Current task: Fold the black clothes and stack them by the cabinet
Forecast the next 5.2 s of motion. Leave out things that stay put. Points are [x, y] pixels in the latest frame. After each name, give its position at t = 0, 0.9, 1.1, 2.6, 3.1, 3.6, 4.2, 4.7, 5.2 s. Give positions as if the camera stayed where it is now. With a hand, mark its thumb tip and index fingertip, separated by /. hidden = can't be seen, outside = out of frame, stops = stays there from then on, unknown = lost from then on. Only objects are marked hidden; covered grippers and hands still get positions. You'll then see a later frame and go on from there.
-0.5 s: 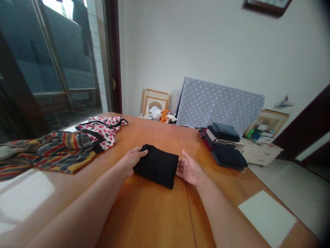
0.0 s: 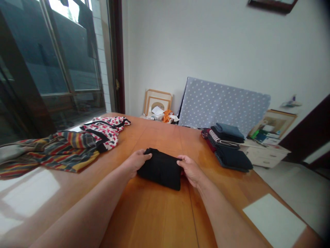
black garment: [160, 169] [160, 173] [160, 173] [160, 172] [160, 171] [170, 173] [220, 162] [245, 150] [242, 153]
left hand: [155, 156]/[153, 155] [159, 158]/[161, 154] [161, 167]/[163, 159] unknown
right hand: [177, 161]/[177, 157] [169, 165]/[167, 154] [167, 169]/[168, 158] [169, 170]/[174, 169] [170, 169]/[172, 166] [186, 170]/[190, 168] [238, 161]/[235, 153] [258, 149]/[256, 143] [255, 150]/[253, 145]

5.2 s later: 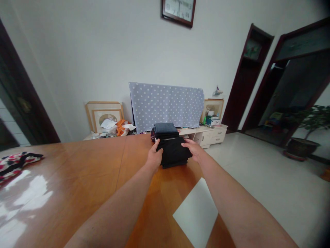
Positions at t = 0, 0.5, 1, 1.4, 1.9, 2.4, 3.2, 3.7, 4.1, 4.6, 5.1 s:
black garment: [173, 151] [159, 172] [132, 218] [127, 220] [104, 236] [105, 232] outside outside outside outside outside
left hand: [163, 149]/[159, 139] [148, 164]/[148, 152] [134, 193]/[138, 178] [133, 233]/[135, 216] outside/[38, 246] outside/[53, 233] outside outside unknown
right hand: [182, 145]/[183, 139] [174, 167]/[176, 157] [152, 233]/[159, 211] outside/[156, 233] outside/[155, 240] outside/[154, 239] outside/[152, 243] outside/[152, 245] outside unknown

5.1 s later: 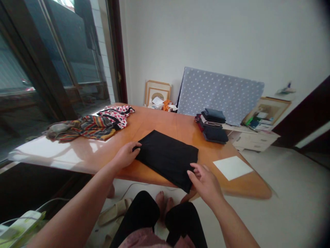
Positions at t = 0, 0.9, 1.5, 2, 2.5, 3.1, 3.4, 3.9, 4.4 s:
black garment: [167, 158] [164, 156] [161, 155] [160, 156] [167, 149] [171, 144] [170, 142] [170, 146] [166, 153]
left hand: [140, 150]/[142, 146] [135, 143]/[132, 144] [139, 132]/[141, 130] [143, 121]/[144, 119] [154, 107]/[155, 105] [167, 104]/[168, 103] [166, 106]/[166, 104] [166, 110]/[166, 110] [157, 129]/[157, 130]
right hand: [191, 172]/[191, 166] [170, 179]/[172, 169] [160, 167]/[168, 159] [178, 157]/[178, 155] [197, 125]/[197, 126] [200, 117]/[199, 117] [196, 117]/[196, 117] [196, 120]/[197, 121] [189, 143]/[188, 142]

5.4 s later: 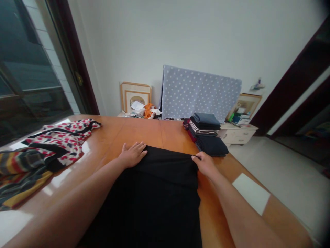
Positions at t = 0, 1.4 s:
black garment: [152, 196] [146, 221]
left hand: [147, 152]/[147, 146] [73, 237]/[89, 214]
right hand: [192, 157]/[194, 159] outside

